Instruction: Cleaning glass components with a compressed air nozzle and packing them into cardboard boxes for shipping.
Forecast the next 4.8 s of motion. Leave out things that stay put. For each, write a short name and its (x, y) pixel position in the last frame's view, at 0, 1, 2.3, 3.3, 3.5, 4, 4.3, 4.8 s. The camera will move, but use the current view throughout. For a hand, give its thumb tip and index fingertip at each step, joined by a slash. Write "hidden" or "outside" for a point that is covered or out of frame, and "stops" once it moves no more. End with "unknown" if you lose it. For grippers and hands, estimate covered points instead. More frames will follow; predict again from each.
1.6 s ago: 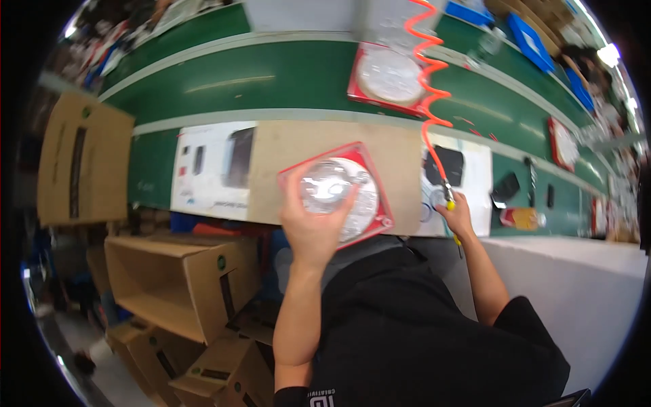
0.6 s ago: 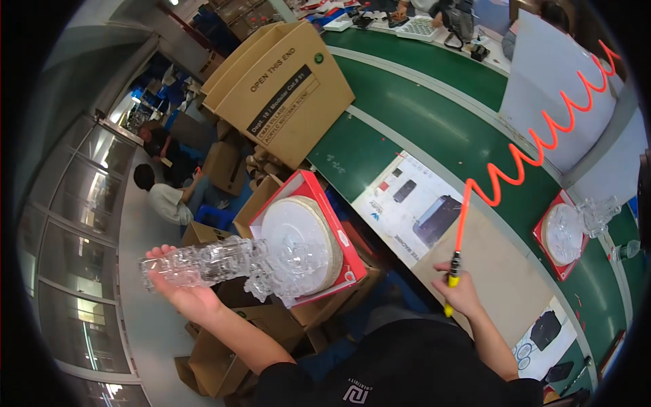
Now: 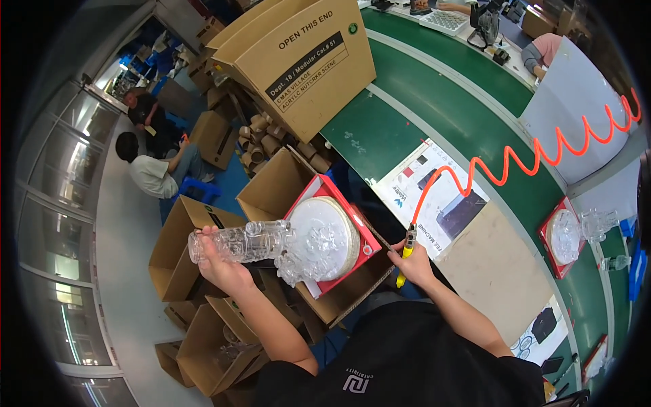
clear acrylic nutcracker figurine on red base: (295, 242) (316, 223) (374, 255) stops
clear acrylic nutcracker figurine on red base: (575, 232) (575, 232) (575, 232) (575, 232) (575, 230) (537, 315) (533, 328) (545, 328)
yellow air gun with orange coiled hose: (405, 261) (404, 274) (463, 258) (427, 287) (454, 290) (500, 256) (506, 268) (511, 273)
open cardboard shipping box: (310, 239) (319, 240) (357, 262) stops
left hand: (200, 241)/(200, 230) (298, 200)/(285, 200) (424, 281)/(431, 248) (432, 305)/(429, 292) (456, 308)/(454, 295) (497, 278)/(491, 258) (502, 289)/(497, 270) (510, 292)/(501, 272)
right hand: (389, 255)/(395, 251) (390, 265)/(398, 263) (458, 252)/(458, 249) (596, 192)/(607, 189) (592, 210)/(604, 208) (553, 298)/(575, 295) (537, 322)/(567, 313) (539, 326)/(567, 316)

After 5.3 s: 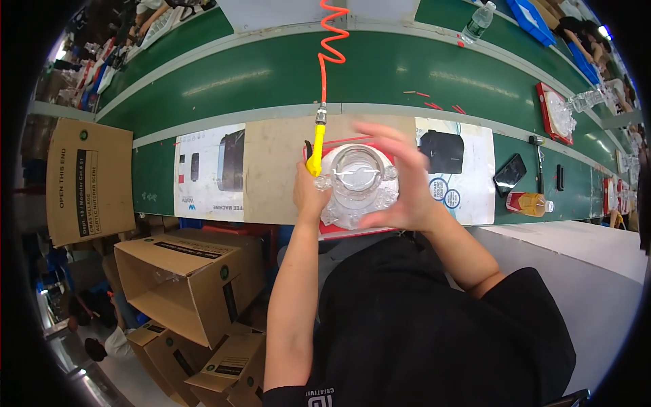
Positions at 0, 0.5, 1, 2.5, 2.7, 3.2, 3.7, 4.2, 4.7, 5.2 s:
clear acrylic nutcracker figurine on red base: (357, 185) (355, 179) (359, 179) (356, 179) (355, 179) (363, 159) (362, 138) (366, 146) (366, 146) (359, 141)
yellow air gun with orange coiled hose: (316, 152) (306, 178) (309, 177) (311, 178) (311, 178) (317, 155) (273, 154) (385, 232) (504, 207) (405, 168)
left hand: (332, 171)/(312, 162) (332, 191)/(311, 191) (340, 200)/(305, 187) (336, 202)/(305, 187) (334, 201)/(305, 186) (342, 177)/(312, 166) (287, 178)/(286, 170) (364, 241)/(351, 231) (342, 205)/(326, 176) (338, 215)/(325, 189)
right hand: (350, 215)/(379, 143) (360, 229)/(357, 208) (358, 230)/(352, 212) (377, 207)/(382, 188) (381, 210)/(383, 190) (384, 191)/(384, 172) (386, 205)/(384, 174) (394, 192)/(339, 144) (559, 181)/(520, 50) (400, 139)/(389, 103)

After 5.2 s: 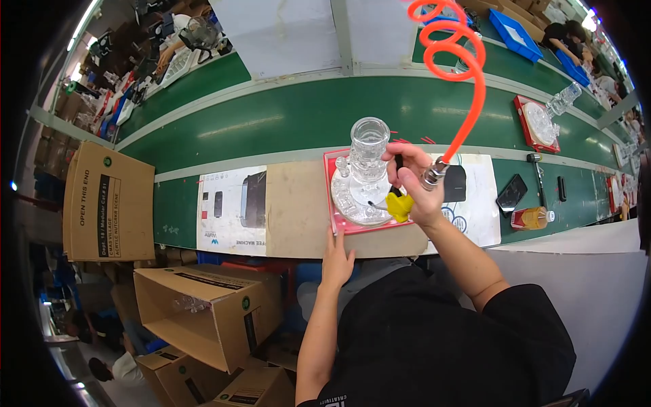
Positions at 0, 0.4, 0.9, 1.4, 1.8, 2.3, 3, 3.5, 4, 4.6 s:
clear acrylic nutcracker figurine on red base: (367, 178) (365, 177) (365, 175) (366, 178) (365, 196) (363, 213) (355, 220) (357, 218) (355, 216) (337, 222)
yellow air gun with orange coiled hose: (407, 198) (414, 195) (402, 230) (401, 233) (434, 228) (436, 198) (384, 164) (461, 236) (448, 269) (449, 266)
left hand: (353, 250)/(340, 227) (352, 252)/(341, 229) (351, 253)/(340, 231) (345, 258)/(342, 237) (340, 276)/(340, 257) (336, 289)/(336, 271) (343, 285)/(339, 272) (357, 280)/(357, 269) (340, 267)/(339, 265) (294, 251)/(297, 242)
right hand: (401, 174)/(389, 145) (409, 171)/(407, 156) (392, 216)/(389, 197) (396, 220)/(392, 203) (435, 207)/(431, 199) (441, 166)/(434, 162) (389, 122)/(380, 125) (454, 212)/(448, 210) (437, 261)/(435, 264) (442, 266)/(445, 270)

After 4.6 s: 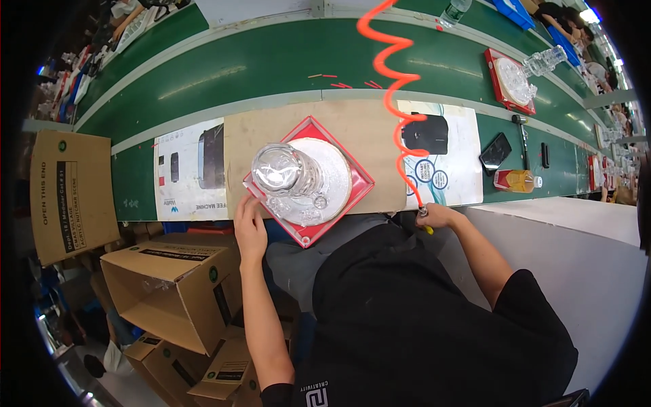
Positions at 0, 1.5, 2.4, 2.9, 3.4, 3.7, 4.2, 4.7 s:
clear acrylic nutcracker figurine on red base: (302, 178) (126, 332) (144, 315) (184, 291) (196, 284) (196, 286) (196, 289) (204, 288)
open cardboard shipping box: (173, 293) (153, 289) (162, 287) (163, 291) (163, 290) (162, 293) (162, 292) (162, 288)
left hand: (257, 211)/(259, 201) (205, 325)/(193, 329) (209, 332)/(203, 325) (210, 334)/(204, 328) (209, 333)/(203, 327) (208, 334)/(200, 329) (210, 332)/(199, 327) (208, 329)/(204, 324)

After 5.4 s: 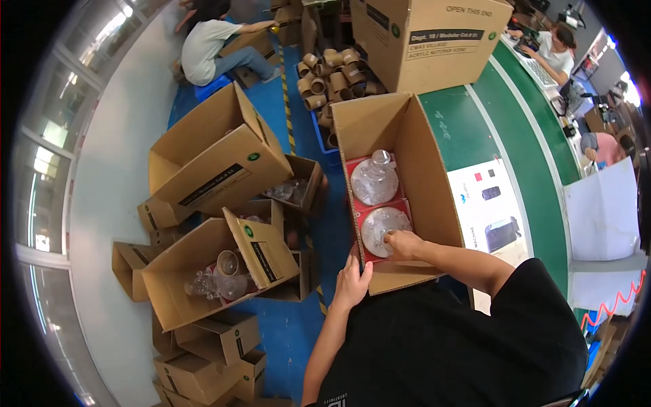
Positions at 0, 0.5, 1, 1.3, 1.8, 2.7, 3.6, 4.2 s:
clear acrylic nutcracker figurine on red base: (386, 234) (390, 224) (388, 223) (388, 228) (383, 228) (386, 232) (422, 222) (422, 222)
open cardboard shipping box: (395, 193) (393, 192) (391, 192) (393, 192) (391, 190) (391, 191) (451, 172) (505, 142)
left hand: (369, 262)/(360, 244) (367, 263)/(357, 241) (365, 263)/(355, 242) (367, 266)/(356, 244) (365, 265)/(356, 246) (365, 263)/(359, 247) (348, 329)/(340, 281) (514, 263)/(520, 169)
right hand: (390, 255)/(391, 245) (393, 206)/(388, 205) (373, 187)/(380, 190) (381, 195)/(387, 199) (386, 222)/(393, 224) (382, 237)/(386, 234) (534, 158)/(537, 150) (573, 191)/(564, 178)

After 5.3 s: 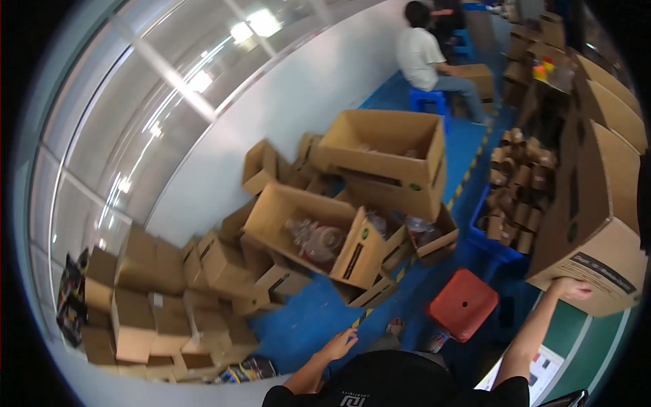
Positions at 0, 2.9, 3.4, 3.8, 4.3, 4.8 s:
open cardboard shipping box: (588, 229) (448, 231) (448, 231) (448, 231) (448, 231) hidden
left hand: (357, 338)/(356, 327) (209, 252)/(207, 249) (215, 250)/(211, 245) (214, 251)/(209, 243) (209, 248)/(206, 241) (191, 249)/(192, 245)

